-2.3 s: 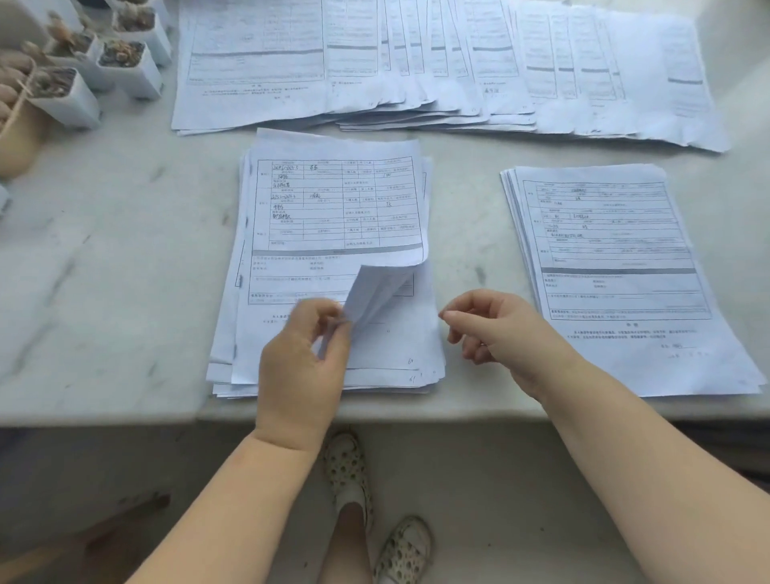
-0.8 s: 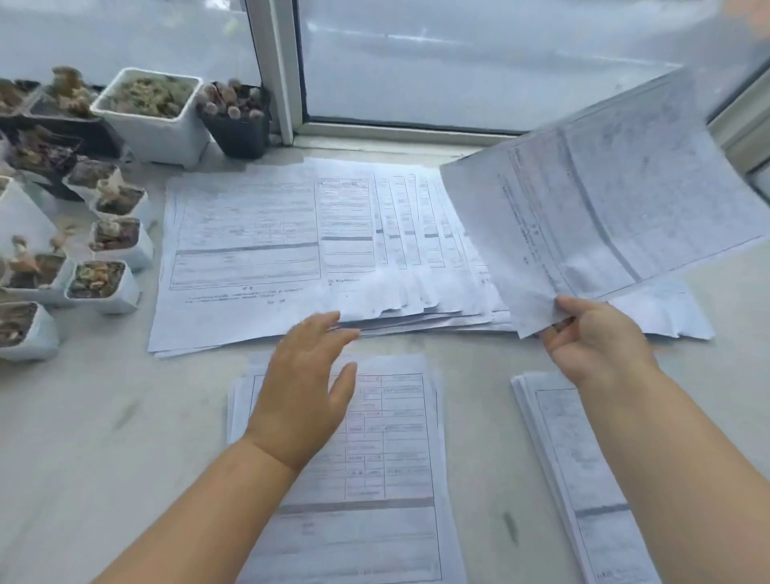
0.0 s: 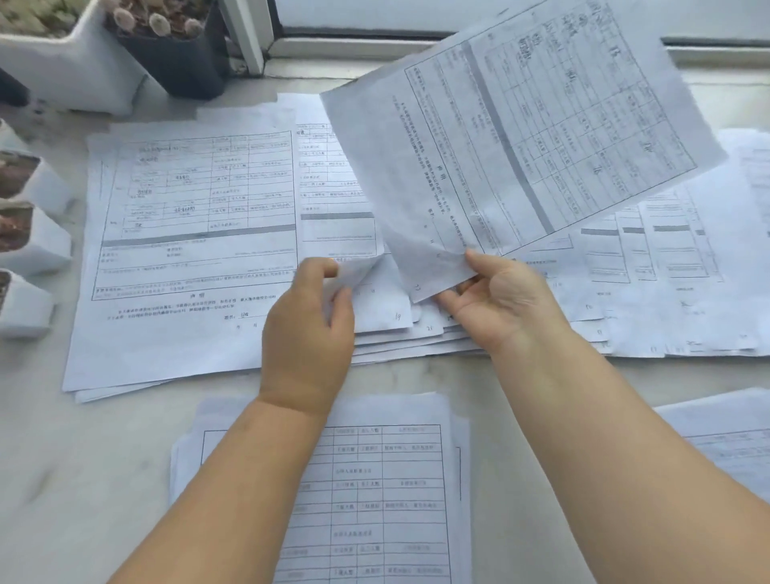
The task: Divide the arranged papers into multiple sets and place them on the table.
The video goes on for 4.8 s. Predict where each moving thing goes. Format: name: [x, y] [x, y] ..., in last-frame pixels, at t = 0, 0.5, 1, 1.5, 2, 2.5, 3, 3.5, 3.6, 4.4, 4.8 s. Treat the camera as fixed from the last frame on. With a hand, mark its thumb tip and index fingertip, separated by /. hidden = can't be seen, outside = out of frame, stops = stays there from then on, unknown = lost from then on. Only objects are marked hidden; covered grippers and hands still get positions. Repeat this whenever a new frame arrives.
set of printed forms: [523, 138] [535, 158] [532, 162] [534, 169] [534, 167] [489, 132] [594, 125] [442, 190] [393, 208] [381, 279] hidden
fanned row of overlapping forms: [385, 259] [399, 242] [403, 236] [406, 233] [407, 233] [386, 232] [443, 227] [306, 233] [280, 236] [447, 223] [449, 201]
left hand: [339, 290]/[338, 272] [372, 315]/[363, 284] [381, 324]/[367, 293] [343, 278]/[341, 293] [332, 273]/[327, 263] [370, 306]/[360, 281] [344, 311]/[333, 234] [225, 274]/[166, 243] [209, 266]/[143, 233] [314, 290]/[342, 260] [360, 310]/[356, 299]
right hand: [452, 256]/[449, 242] [470, 250]/[463, 232] [471, 251]/[465, 231] [472, 250]/[470, 230] [471, 251]/[469, 230] [442, 223]/[445, 207] [595, 233]/[616, 204] [527, 285]/[499, 251] [490, 279]/[456, 254] [447, 290]/[443, 285] [415, 258]/[415, 238]

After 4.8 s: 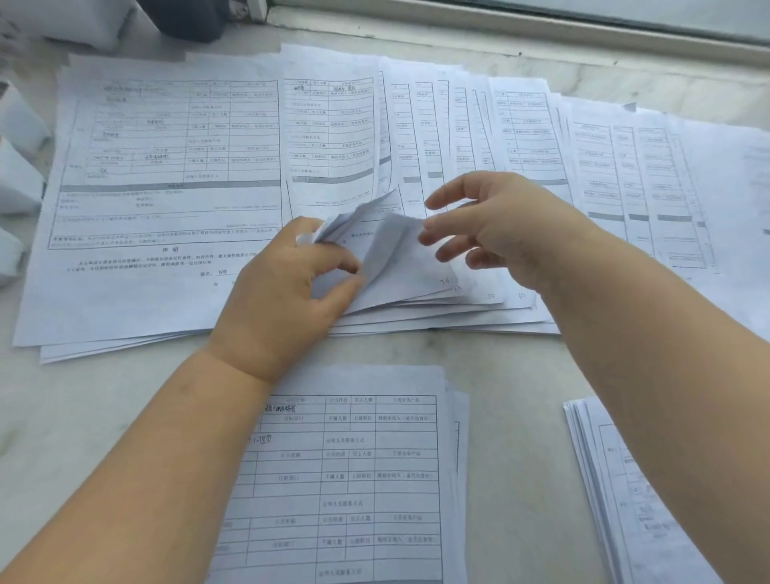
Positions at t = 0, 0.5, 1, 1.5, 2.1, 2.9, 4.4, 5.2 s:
set of printed forms: [331, 494] [331, 494] [331, 494] [331, 494] [331, 494] [305, 557] outside [321, 569]
fanned row of overlapping forms: [457, 175] [460, 198] stops
left hand: [365, 277]/[359, 266] [346, 239]/[362, 265] [341, 335]/[374, 346] outside outside outside outside outside
right hand: [425, 226]/[426, 206] [469, 237]/[456, 240] [524, 428]/[507, 418] outside outside outside outside outside

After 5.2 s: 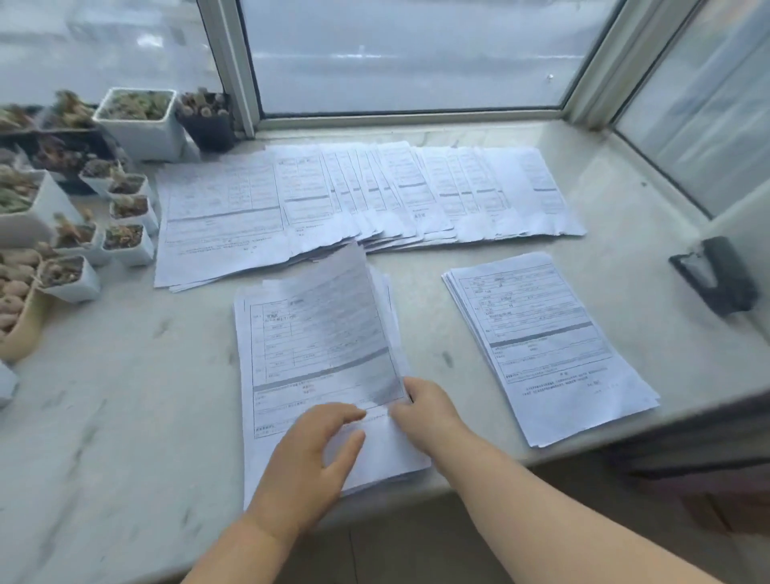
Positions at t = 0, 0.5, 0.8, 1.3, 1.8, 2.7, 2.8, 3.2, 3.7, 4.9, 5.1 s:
set of printed forms: [331, 361] [601, 137] [562, 127] [509, 137] [471, 140] [462, 178] [469, 203] [485, 184] [485, 183] hidden hidden
fanned row of overlapping forms: [373, 199] [373, 199] [373, 199] [373, 199] [391, 208] [369, 190] [382, 202] [385, 199] [387, 200] [374, 209] [374, 209]
left hand: [365, 436]/[370, 418] [443, 261]/[433, 245] [485, 243]/[475, 218] [495, 237]/[473, 217] [481, 226]/[481, 210] [432, 188]/[435, 177] [453, 202]/[462, 191] [474, 207]/[465, 225] [483, 220]/[473, 218] [455, 295]/[457, 267] [402, 386]/[405, 358]
right hand: [402, 411]/[380, 406] [574, 212]/[577, 202] [549, 181]/[548, 175] [513, 187]/[512, 180] [490, 187]/[481, 182] [491, 205]/[482, 203] [484, 210]/[480, 207] [477, 193]/[477, 215] [471, 209]/[479, 215] [519, 321]/[509, 322] [495, 374]/[487, 374]

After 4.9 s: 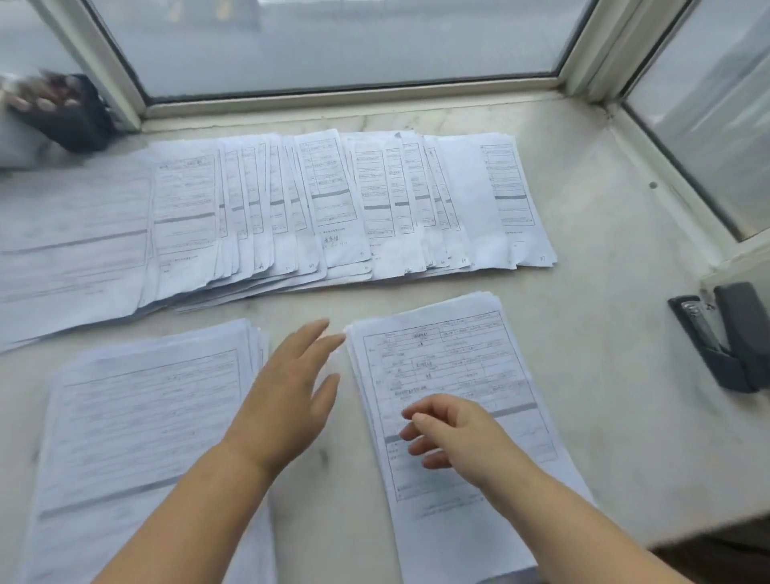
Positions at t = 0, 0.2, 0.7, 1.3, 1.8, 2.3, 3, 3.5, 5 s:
set of printed forms: [144, 464] [144, 464] [144, 464] [200, 430] [199, 430] [198, 428] [200, 427] [204, 423] [636, 184]
left hand: [333, 376]/[343, 334] [236, 514]/[247, 472] outside outside outside outside outside outside [390, 377]/[404, 353]
right hand: [417, 418]/[402, 420] [368, 502]/[353, 504] [278, 566]/[269, 576] outside/[258, 513] [240, 579]/[231, 563] [236, 581]/[249, 505] [242, 566]/[248, 509] [236, 555]/[263, 483] [621, 271]/[625, 261]

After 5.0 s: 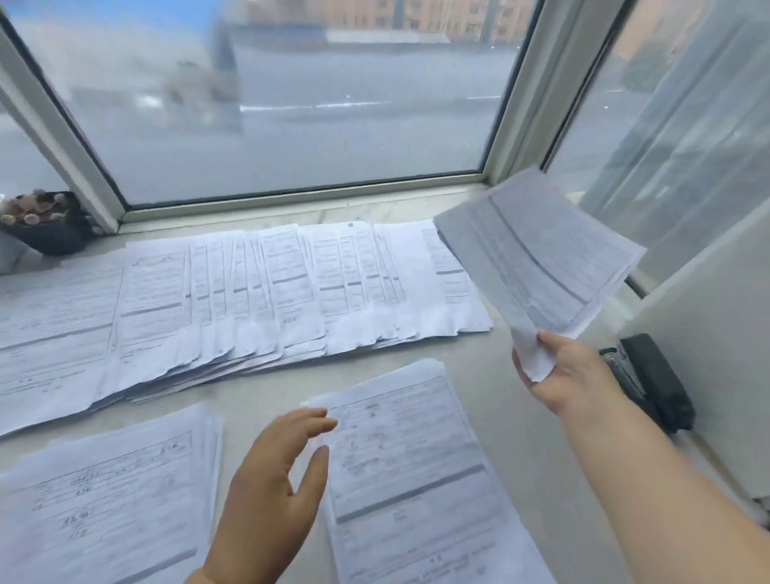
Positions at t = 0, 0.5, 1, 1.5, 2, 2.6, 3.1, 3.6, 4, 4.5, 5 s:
set of printed forms: [541, 259] [478, 214] [449, 220] [432, 236] [434, 235] [422, 234] [409, 263] stops
fanned row of overlapping forms: [235, 301] [235, 301] [235, 301] [235, 301] [265, 306] [226, 298] [265, 304] [270, 301] stops
left hand: [327, 450]/[342, 426] [445, 349]/[434, 320] [441, 341]/[435, 328] [432, 334]/[397, 319] [379, 346]/[384, 315] [292, 319]/[284, 324] [368, 350]/[373, 323] [395, 327]/[395, 321] [403, 322]/[394, 323] [384, 317]/[384, 327] [385, 317]/[383, 329]
right hand: [531, 334]/[530, 326] [492, 270]/[481, 265] [467, 274]/[457, 268] [452, 288]/[446, 276] [453, 288]/[448, 275] [460, 277]/[452, 264] [414, 300]/[407, 296] [411, 312]/[412, 320] [402, 318]/[410, 322] [437, 310]/[427, 288] [424, 309]/[432, 291]

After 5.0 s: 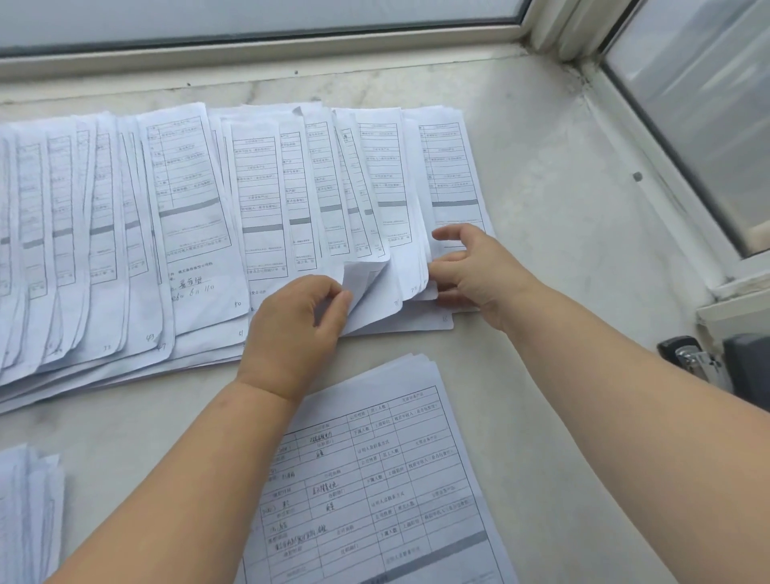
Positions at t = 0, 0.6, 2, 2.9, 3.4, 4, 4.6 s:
set of printed forms: [14, 518] [14, 518] outside outside outside outside outside
fanned row of overlapping forms: [180, 235] [159, 242] stops
left hand: [346, 293]/[343, 309] [315, 371]/[329, 349] outside outside outside outside outside
right hand: [413, 272]/[428, 238] [492, 260]/[483, 260] outside outside outside outside outside

